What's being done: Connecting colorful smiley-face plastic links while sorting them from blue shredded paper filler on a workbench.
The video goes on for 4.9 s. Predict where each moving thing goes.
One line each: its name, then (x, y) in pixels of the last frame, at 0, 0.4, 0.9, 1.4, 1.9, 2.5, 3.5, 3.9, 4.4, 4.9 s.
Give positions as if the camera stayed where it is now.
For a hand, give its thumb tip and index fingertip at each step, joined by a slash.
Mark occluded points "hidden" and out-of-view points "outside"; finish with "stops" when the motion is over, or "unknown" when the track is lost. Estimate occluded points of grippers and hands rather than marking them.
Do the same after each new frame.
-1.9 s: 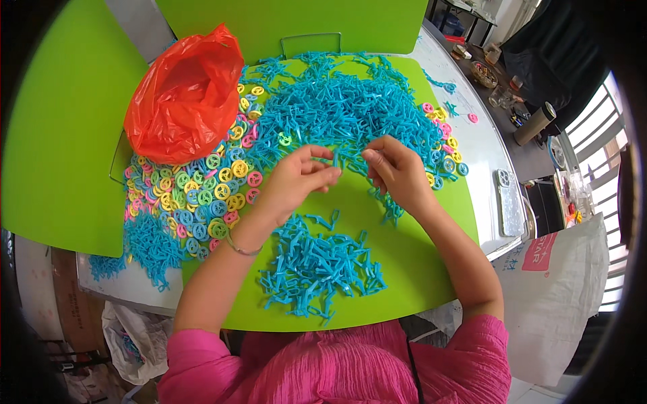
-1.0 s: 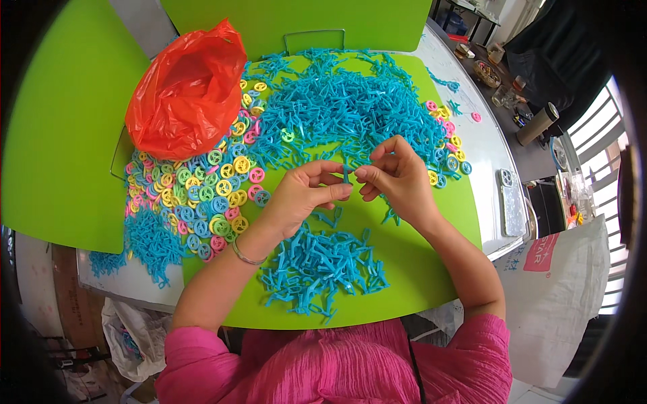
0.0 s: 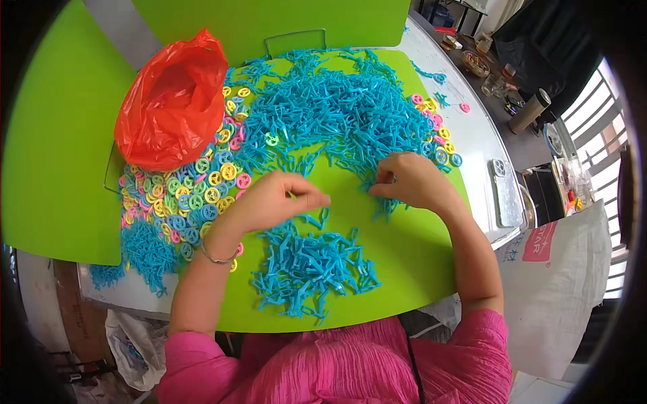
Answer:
blue plastic clip: hidden hidden (314, 167) (336, 186) (336, 187) (335, 183) hidden hidden hidden hidden
blue plastic clip: hidden hidden hidden hidden hidden hidden hidden hidden (317, 145) (335, 173)
left hand: (321, 213)/(320, 208) (357, 164)/(357, 172) (312, 160)/(323, 156) (333, 179)/(347, 174) (333, 180)/(349, 174) (336, 181)/(349, 173) (339, 157)/(353, 150) (344, 162)/(344, 154) (311, 139)/(320, 135) (330, 157)/(345, 151)
right hand: (378, 191)/(385, 181) (362, 174)/(365, 166) (367, 190)/(362, 178) (363, 163)/(356, 158) (358, 163)/(356, 158) (362, 158)/(358, 161) (372, 170)/(371, 157) (377, 147)/(376, 143) (362, 145)/(358, 143) (357, 153)/(356, 147)

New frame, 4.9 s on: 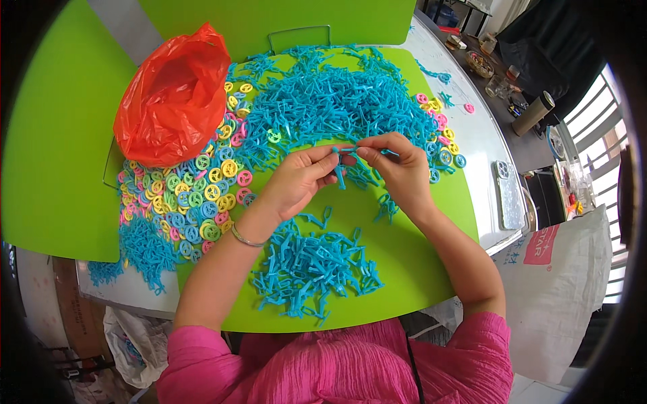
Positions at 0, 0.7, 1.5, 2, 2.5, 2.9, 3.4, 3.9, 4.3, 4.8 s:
blue plastic clip: hidden hidden hidden (292, 144) (303, 156) (311, 158) (316, 160) (312, 162) (318, 174) (290, 144)
tangled blue plastic clips: hidden hidden hidden hidden hidden (345, 154) (350, 152) (349, 153) (343, 163) (300, 153)
left hand: (336, 155)/(351, 149) (341, 155)/(353, 150) (319, 146)/(327, 134) (306, 143)/(307, 134) (316, 151)/(320, 144) (326, 158)/(330, 152) (327, 160)/(336, 153) (332, 162)/(338, 154) (321, 154)/(335, 153) (300, 147)/(308, 140)
right hand: (363, 152)/(362, 145) (361, 159)/(361, 151) (371, 170)/(369, 157) (371, 202)/(370, 191) (364, 164)/(363, 158) (365, 155)/(362, 143) (368, 154)/(366, 144) (366, 156)/(365, 146) (364, 158)/(355, 152) (341, 166)/(340, 158)

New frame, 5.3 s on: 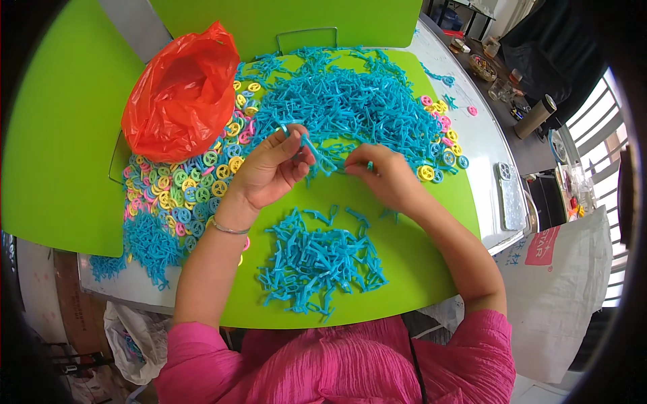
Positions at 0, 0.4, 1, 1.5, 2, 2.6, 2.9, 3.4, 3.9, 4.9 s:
blue plastic clip: (285, 131) (313, 154) (318, 154) (316, 154) (316, 155) (316, 155) (316, 155) (319, 158) (318, 165) (306, 143)
tangled blue plastic clips: (317, 156) (348, 171) (345, 177) (351, 171) (355, 164) (351, 167) (352, 167) (352, 175) (352, 166) (360, 169)
left hand: (289, 135)/(301, 133) (329, 157)/(337, 156) (334, 158)/(339, 158) (334, 157)/(338, 158) (334, 158)/(338, 159) (335, 158)/(339, 159) (336, 158)/(339, 159) (343, 165)/(342, 167) (343, 165)/(343, 168) (324, 142)/(333, 141)
right hand: (352, 175)/(348, 165) (368, 158)/(357, 154) (366, 155)/(354, 157) (364, 161)/(353, 154) (373, 152)/(363, 141) (364, 161)/(356, 157) (365, 159)/(359, 155) (360, 170)/(358, 169) (361, 163)/(358, 162) (364, 172)/(360, 172)

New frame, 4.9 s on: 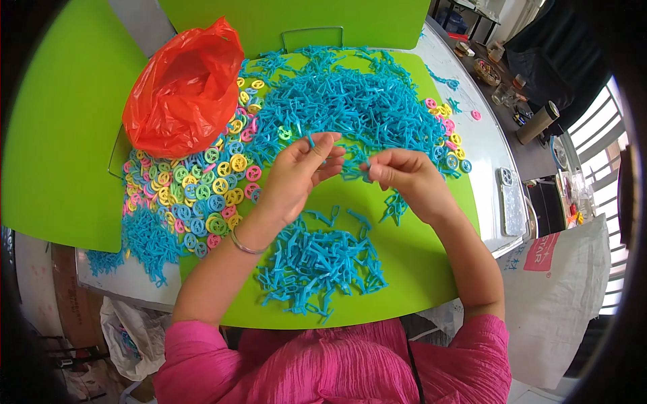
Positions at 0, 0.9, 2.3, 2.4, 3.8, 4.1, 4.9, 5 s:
blue plastic clip: (311, 142) (330, 165) (338, 163) (341, 163) (335, 165) (334, 163) (343, 161) (345, 159)
left hand: (329, 142)/(338, 141) (329, 178)/(344, 169) (328, 152)/(341, 156) (329, 151)/(341, 155) (328, 145)/(346, 166) (325, 147)/(342, 166) (343, 159)/(350, 167) (347, 162)/(351, 167)
right hand: (369, 173)/(364, 173) (368, 202)/(366, 196) (360, 185)/(355, 173) (360, 185)/(355, 172) (371, 159)/(367, 154) (373, 157)/(370, 154) (367, 166)/(369, 162) (367, 167)/(369, 162)

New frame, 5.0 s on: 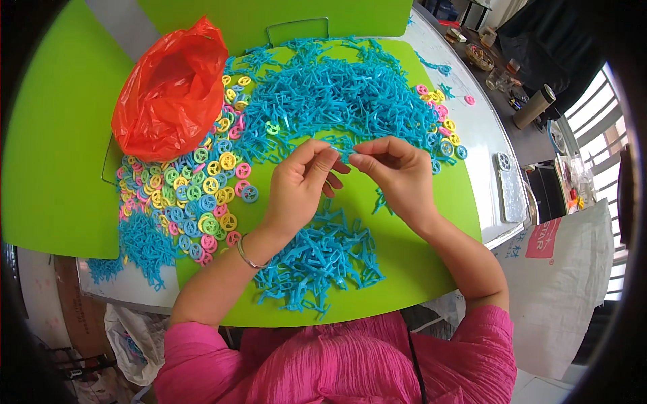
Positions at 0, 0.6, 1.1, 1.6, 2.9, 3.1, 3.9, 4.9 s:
small bunch of blue plastic clips: (381, 201) (381, 201) (381, 201) (381, 201) (397, 170) (383, 166) (327, 45) hidden
left hand: (334, 153)/(340, 159) (331, 246)/(325, 237) (335, 199)/(331, 195) (348, 191)/(343, 180) (369, 146)/(382, 151) (350, 133)/(374, 146) (312, 20)/(319, 42) (333, 177)/(339, 163)
right hand: (356, 157)/(359, 152) (411, 204)/(397, 187) (417, 189)/(416, 173) (436, 177)/(437, 171) (386, 189)/(388, 147) (372, 190)/(368, 145) (406, 139)/(405, 120) (413, 194)/(407, 177)

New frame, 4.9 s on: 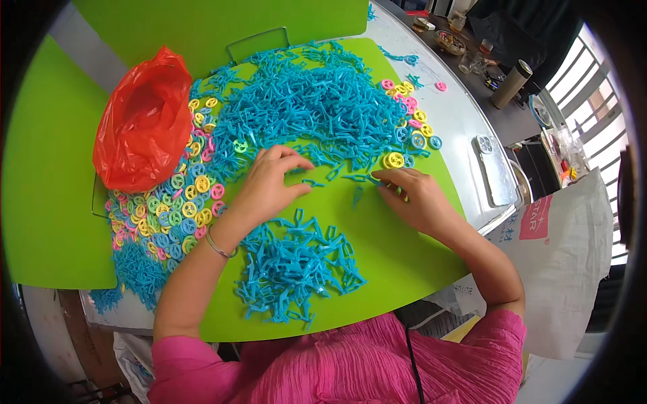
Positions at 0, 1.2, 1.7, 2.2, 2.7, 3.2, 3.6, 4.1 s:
blue plastic clip: (312, 183) (286, 174) (292, 185) (291, 184) (287, 183) (299, 202) hidden hidden
blue plastic clip: hidden hidden (326, 175) (320, 187) (324, 187) (318, 221) hidden hidden
blue plastic clip: hidden hidden hidden hidden hidden (340, 185) (323, 183) (304, 181)
left hand: (304, 187)/(307, 171) (288, 172)/(295, 161) (296, 182)/(298, 170) (305, 190)/(304, 177) (303, 188)/(302, 176) (309, 203)/(314, 192) (316, 191)/(318, 191) (302, 178)/(315, 177)
right hand: (386, 193)/(378, 176) (322, 184)/(318, 173) (334, 175)/(331, 168) (332, 184)/(328, 175) (338, 185)/(335, 179) (350, 177)/(347, 166) (336, 193)/(340, 177) (342, 178)/(336, 169)

